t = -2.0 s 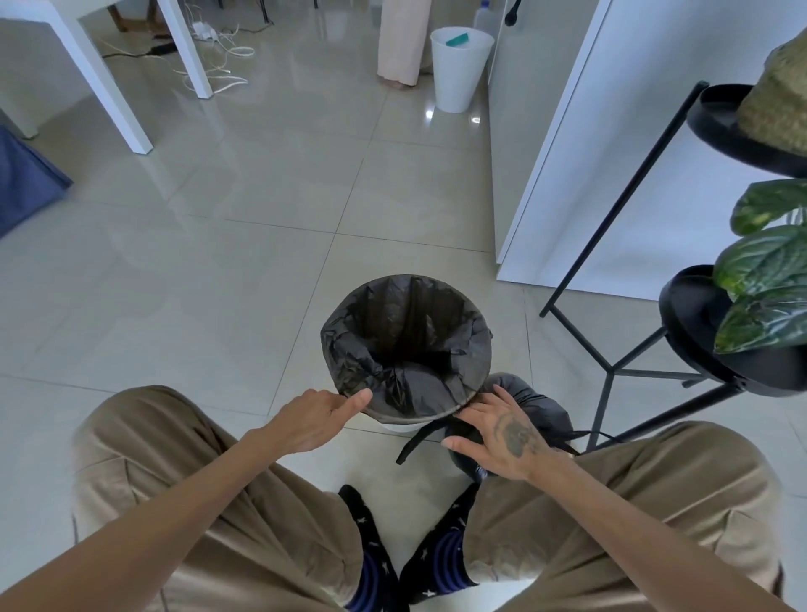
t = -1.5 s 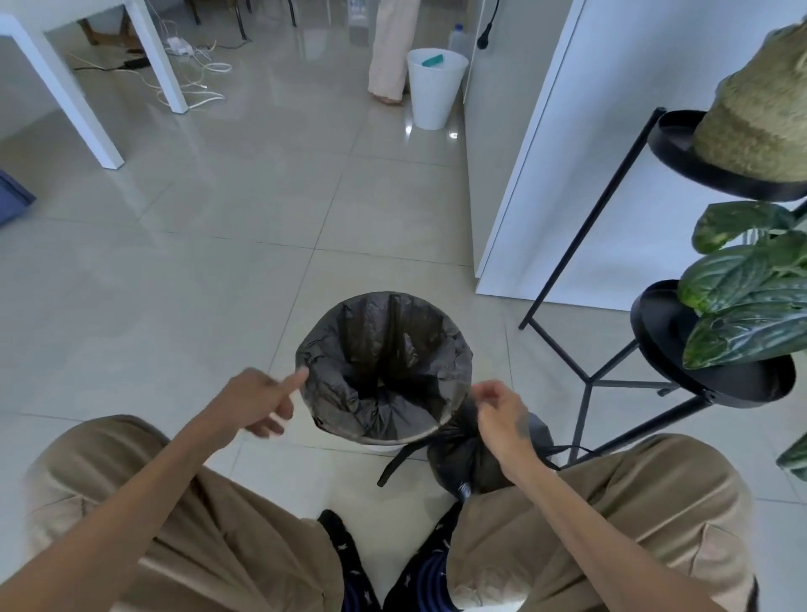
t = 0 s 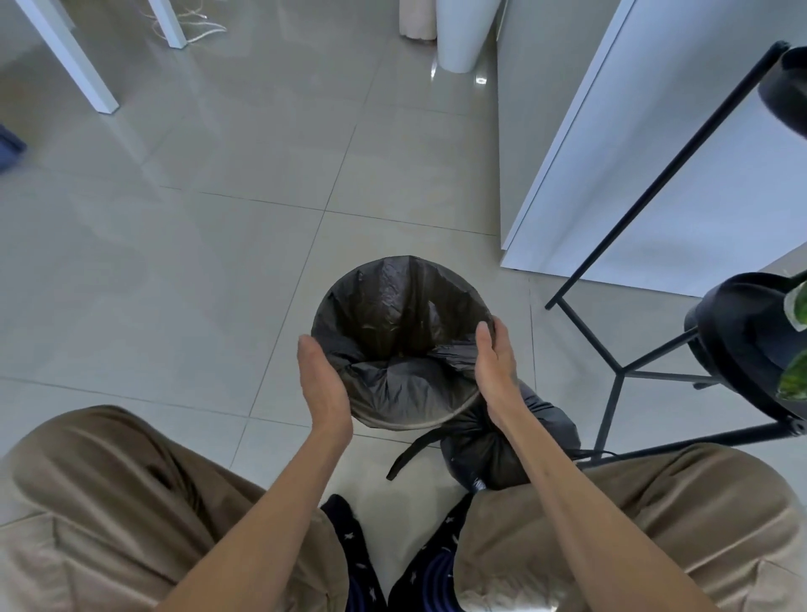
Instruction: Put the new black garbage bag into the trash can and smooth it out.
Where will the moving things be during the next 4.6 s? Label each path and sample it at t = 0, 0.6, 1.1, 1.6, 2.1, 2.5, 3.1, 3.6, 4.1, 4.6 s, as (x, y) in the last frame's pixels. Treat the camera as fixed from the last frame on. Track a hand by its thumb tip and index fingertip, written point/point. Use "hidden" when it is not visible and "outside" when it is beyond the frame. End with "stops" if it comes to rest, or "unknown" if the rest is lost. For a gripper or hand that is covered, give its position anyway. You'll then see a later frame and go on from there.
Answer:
open black garbage bag: (402, 342) (385, 343) (399, 337) (396, 336) (405, 333) (411, 336) (406, 339) (406, 337) (405, 334) (409, 339)
left hand: (305, 336)/(311, 335) (267, 333)/(277, 333) (288, 292)/(315, 294) (282, 316)/(297, 316) (291, 316)/(312, 322) (334, 264)/(359, 280) (373, 284)/(375, 308) (399, 378)/(374, 368) (408, 352)/(390, 347) (386, 344)/(413, 317)
right hand: (483, 324)/(492, 316) (469, 301)/(490, 288) (480, 322)/(477, 318) (418, 317)/(414, 310) (383, 398)/(402, 393) (407, 322)/(395, 321) (396, 296)/(391, 287) (427, 376)/(431, 341) (420, 358)/(421, 332) (380, 390)/(395, 372)

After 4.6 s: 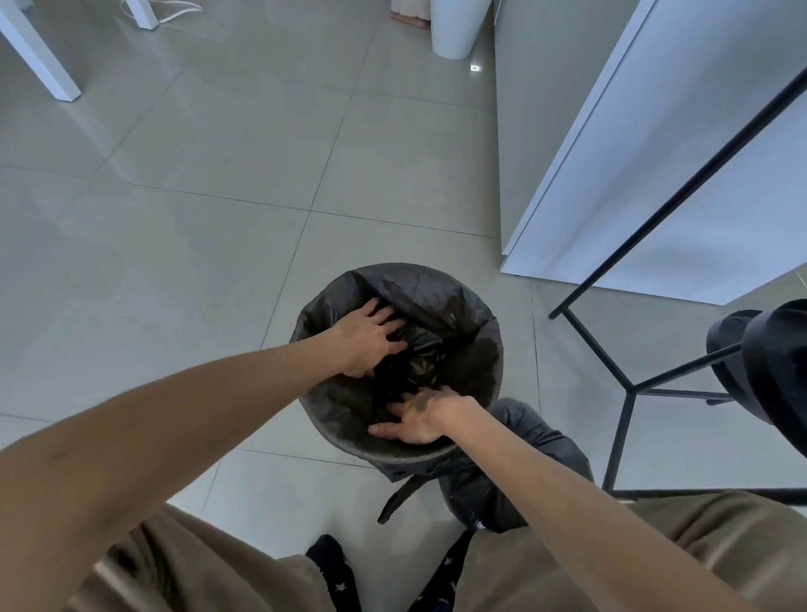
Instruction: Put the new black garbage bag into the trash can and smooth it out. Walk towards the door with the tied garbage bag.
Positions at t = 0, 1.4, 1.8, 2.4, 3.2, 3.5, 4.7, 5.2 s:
white trash can: (398, 371) (398, 371) (398, 371) (394, 370) (471, 302) (507, 292) (504, 274) (504, 274)
open black garbage bag: (403, 363) (395, 364) (401, 360) (394, 354) (471, 293) (508, 286) (519, 262) (519, 262)
tied black garbage bag: (520, 457) (520, 457) (520, 457) (520, 457) (520, 457) (520, 457) (520, 457) (512, 474)
left hand: (378, 370)/(408, 337) (359, 418)/(361, 354) (388, 357)/(369, 338) (330, 375)/(288, 384) (423, 293)/(402, 317) (470, 272)/(450, 292) (531, 406)/(508, 427) (507, 492)/(497, 511)
right hand: (371, 428)/(387, 401) (445, 395)/(407, 325) (435, 347)/(430, 311) (456, 404)/(508, 380) (548, 346)/(571, 322) (583, 335)/(599, 319) (616, 488)/(632, 465) (620, 567)/(620, 536)

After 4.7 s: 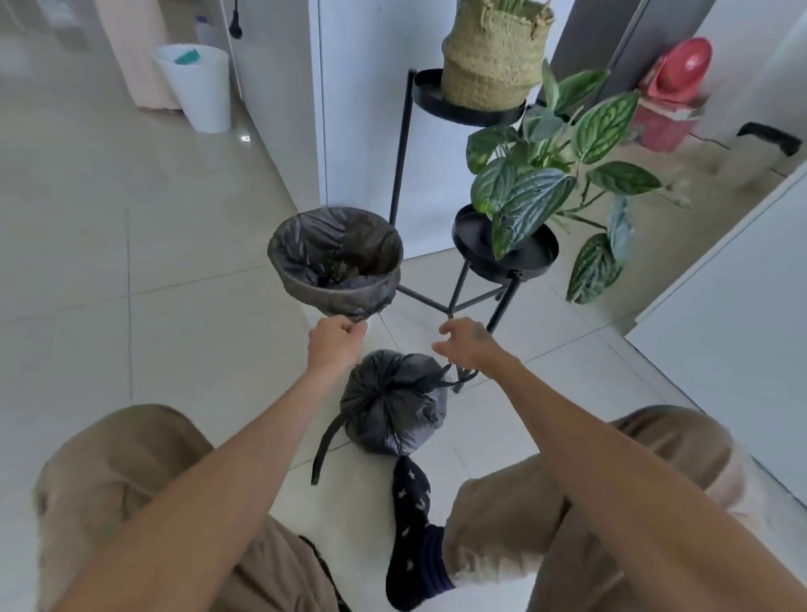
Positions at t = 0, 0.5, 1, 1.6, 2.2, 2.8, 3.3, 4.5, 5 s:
tied black garbage bag: (392, 401) (397, 401) (387, 415) (469, 400) outside hidden hidden hidden hidden
left hand: (363, 323)/(356, 343) (380, 389)/(377, 402) (376, 388)/(350, 416) (489, 283)/(465, 302) outside unknown
right hand: (433, 344)/(440, 332) (459, 390)/(456, 377) (452, 388)/(448, 369) (639, 297)/(666, 325) unknown

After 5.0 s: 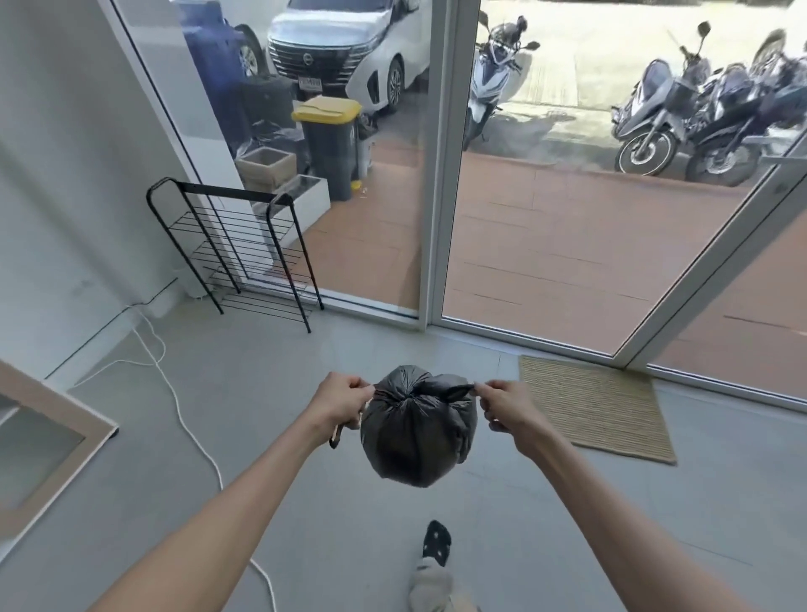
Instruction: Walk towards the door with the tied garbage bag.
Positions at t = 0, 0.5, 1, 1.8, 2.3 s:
tied black garbage bag: (419, 425) (398, 322) (385, 286) (404, 306) (407, 313)
left hand: (367, 391)/(372, 399) (356, 305)/(349, 318) (351, 281)/(353, 289) (383, 305)/(388, 308) (388, 312)/(390, 312)
right hand: (474, 383)/(472, 398) (439, 299)/(440, 315) (424, 279)/(417, 287) (434, 310)/(427, 310) (431, 312)/(427, 312)

